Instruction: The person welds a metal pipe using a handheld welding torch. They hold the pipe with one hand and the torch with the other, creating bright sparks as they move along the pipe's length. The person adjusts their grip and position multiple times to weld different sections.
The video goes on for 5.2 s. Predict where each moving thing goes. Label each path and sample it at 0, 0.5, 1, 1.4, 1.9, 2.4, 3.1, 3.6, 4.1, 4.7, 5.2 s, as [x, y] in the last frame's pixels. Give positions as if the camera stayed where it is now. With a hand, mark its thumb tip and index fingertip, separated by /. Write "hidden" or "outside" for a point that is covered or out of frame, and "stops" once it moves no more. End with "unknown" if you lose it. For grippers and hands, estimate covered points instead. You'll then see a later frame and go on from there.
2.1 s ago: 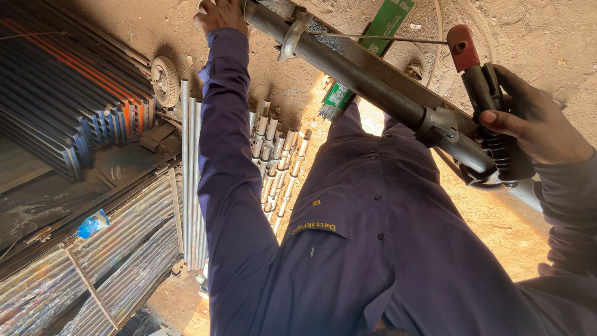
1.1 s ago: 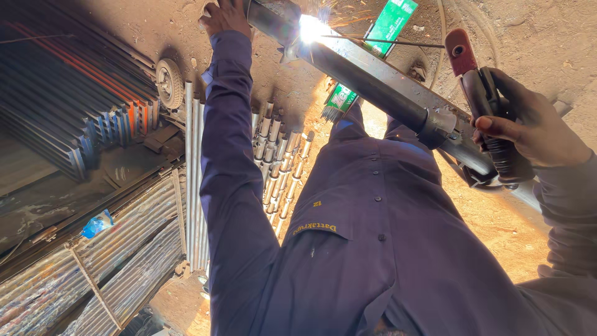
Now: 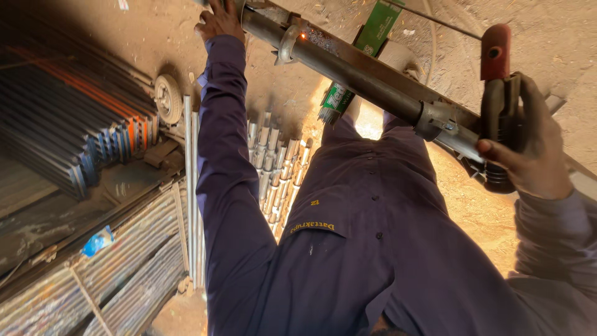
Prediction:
red and black welding electrode holder: [498, 105] [413, 156] [351, 178] [344, 177] [341, 177] [342, 172] [342, 172] [343, 172] [343, 173] [366, 183] [368, 186]
long steel scaffolding pipe: [345, 73] [348, 67] [332, 98] stops
metal cup collar: hidden [237, 4] [228, 34] [228, 34] hidden hidden hidden hidden hidden hidden hidden
left hand: [232, 16]/outside [245, 11]/outside [323, 158]/[333, 141] [327, 196]/[336, 191] [325, 194]/[336, 185] [328, 190]/[337, 177] [328, 190]/[337, 179] [329, 190]/[337, 181] [330, 190]/[339, 177] [316, 177]/[321, 166] [276, 103]/[264, 80]
right hand: [470, 146]/[511, 82] [377, 198]/[435, 140] [330, 199]/[367, 174] [324, 199]/[355, 180] [324, 196]/[351, 179] [320, 196]/[350, 177] [322, 196]/[351, 175] [323, 195]/[351, 174] [320, 196]/[350, 176] [339, 196]/[377, 182] [340, 197]/[383, 183]

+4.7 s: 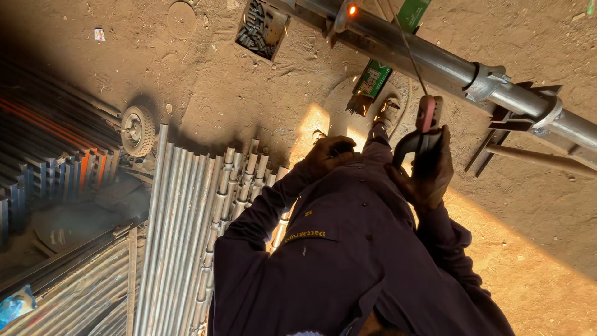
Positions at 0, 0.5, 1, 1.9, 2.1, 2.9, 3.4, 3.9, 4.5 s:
red and black welding electrode holder: [424, 136] [429, 138] [430, 107] [422, 169] [400, 158] [371, 141] [377, 135] [368, 135] [382, 128]
long steel scaffolding pipe: [396, 45] [396, 45] [377, 28] outside outside outside outside outside outside
small metal lug: hidden hidden hidden hidden hidden hidden [298, 4] outside outside
left hand: [350, 157]/[353, 147] [305, 85]/[295, 60] [288, 6]/outside [255, 9]/outside [255, 18]/[257, 8] [279, 32]/[278, 30] [293, 15]/[295, 10] outside outside
right hand: [388, 164]/[444, 126] [391, 163]/[450, 127] [397, 138]/[451, 92] [385, 154]/[444, 179] [363, 148]/[425, 170] [332, 134]/[395, 145] [335, 132]/[395, 142] [327, 131]/[389, 140] [338, 137]/[404, 128]

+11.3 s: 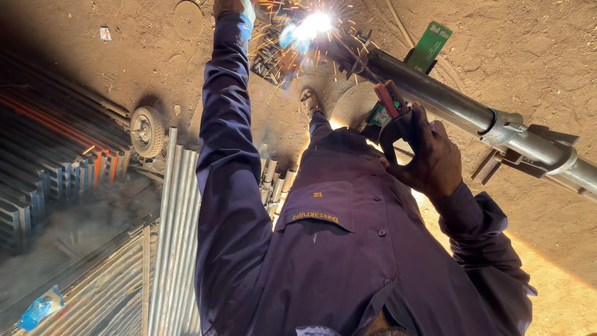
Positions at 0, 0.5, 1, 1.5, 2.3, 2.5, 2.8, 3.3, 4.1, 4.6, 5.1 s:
red and black welding electrode holder: [396, 121] [396, 121] [395, 120] [384, 121] [392, 107] [390, 109] [426, 128] [412, 130] [394, 146] [379, 227] [381, 223]
long steel scaffolding pipe: hidden hidden hidden [371, 62] [380, 58] [328, 33] [328, 33] [328, 33] [298, 21] [310, 25] [313, 16]
metal cup collar: hidden hidden hidden hidden hidden hidden outside outside outside [273, 6] [277, 4]
right hand: [385, 161]/[420, 101] [385, 163]/[420, 99] [385, 163]/[418, 99] [374, 157]/[408, 99] [376, 151]/[408, 90] [373, 146]/[405, 90] [403, 155]/[428, 130] [389, 161]/[429, 118] [360, 164]/[416, 142] [349, 216]/[399, 234] [374, 201]/[400, 234]

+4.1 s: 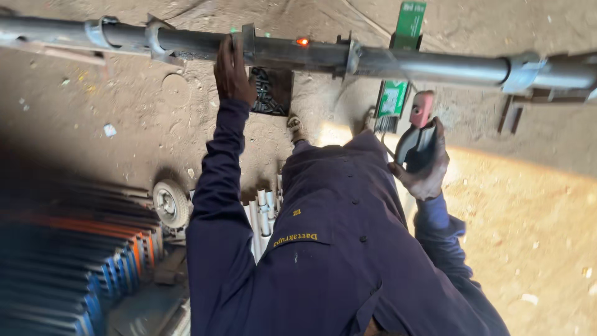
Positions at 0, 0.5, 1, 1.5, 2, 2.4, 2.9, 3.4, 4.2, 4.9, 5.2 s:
red and black welding electrode holder: [418, 133] [436, 219] [433, 214] [365, 227] [331, 214] [304, 209] [290, 219] [314, 209] [326, 195] [310, 193] [306, 191]
long steel scaffolding pipe: [280, 52] [291, 52] [290, 43] [290, 38] [267, 44] [263, 48] [249, 47] [245, 41] [244, 40] [242, 42] [252, 41]
metal cup collar: [247, 44] [253, 48] [256, 45] [259, 41] [280, 48] [314, 47] [311, 51] [306, 46] [294, 50] stops
metal cup collar: [159, 40] [159, 40] [159, 40] [159, 40] [159, 40] [159, 40] [159, 40] [159, 40] [159, 40] [161, 38] [176, 38]
left hand: [256, 70]/[237, 32] [268, 64]/[262, 22] [263, 56]/[258, 14] [263, 55]/[260, 10] [292, 65]/[292, 29] [326, 70]/[328, 27] [322, 73]/[325, 26] [315, 63]/[321, 13] [243, 119]/[233, 96] [200, 66]/[189, 34] [204, 53]/[197, 15]
right hand: [389, 163]/[440, 120] [400, 219]/[461, 219] [415, 195]/[457, 219] [369, 213]/[379, 219] [328, 195]/[346, 200] [299, 187]/[318, 192] [282, 191]/[302, 194] [299, 196]/[321, 192] [311, 184]/[332, 184] [292, 182]/[314, 184] [287, 181]/[317, 182]

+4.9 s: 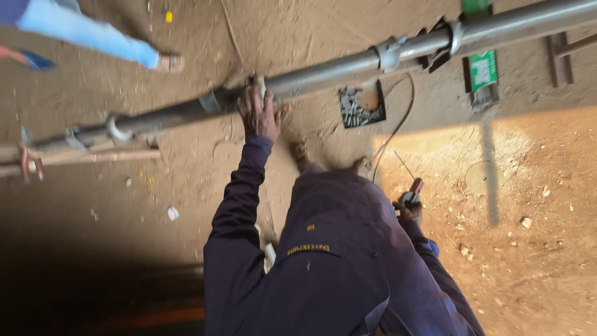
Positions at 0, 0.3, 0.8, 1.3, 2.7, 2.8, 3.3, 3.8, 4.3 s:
red and black welding electrode holder: [411, 197] [409, 196] [432, 236] [381, 210] [330, 182] [329, 182] [327, 179] stops
long steel scaffolding pipe: [312, 77] [315, 76] [315, 80] [298, 91] [283, 92] stops
left hand: [281, 111]/[269, 86] [278, 100]/[269, 70] [274, 105]/[272, 71] [275, 107]/[273, 71] [260, 108]/[257, 78] [259, 108]/[258, 78] [259, 106]/[259, 78] [254, 102]/[257, 79] [254, 100]/[257, 82]
right hand: [390, 192]/[409, 188] [387, 191]/[414, 184] [415, 247]/[437, 225] [361, 234]/[390, 204] [312, 211]/[344, 175] [311, 212]/[343, 175] [310, 208]/[342, 173] stops

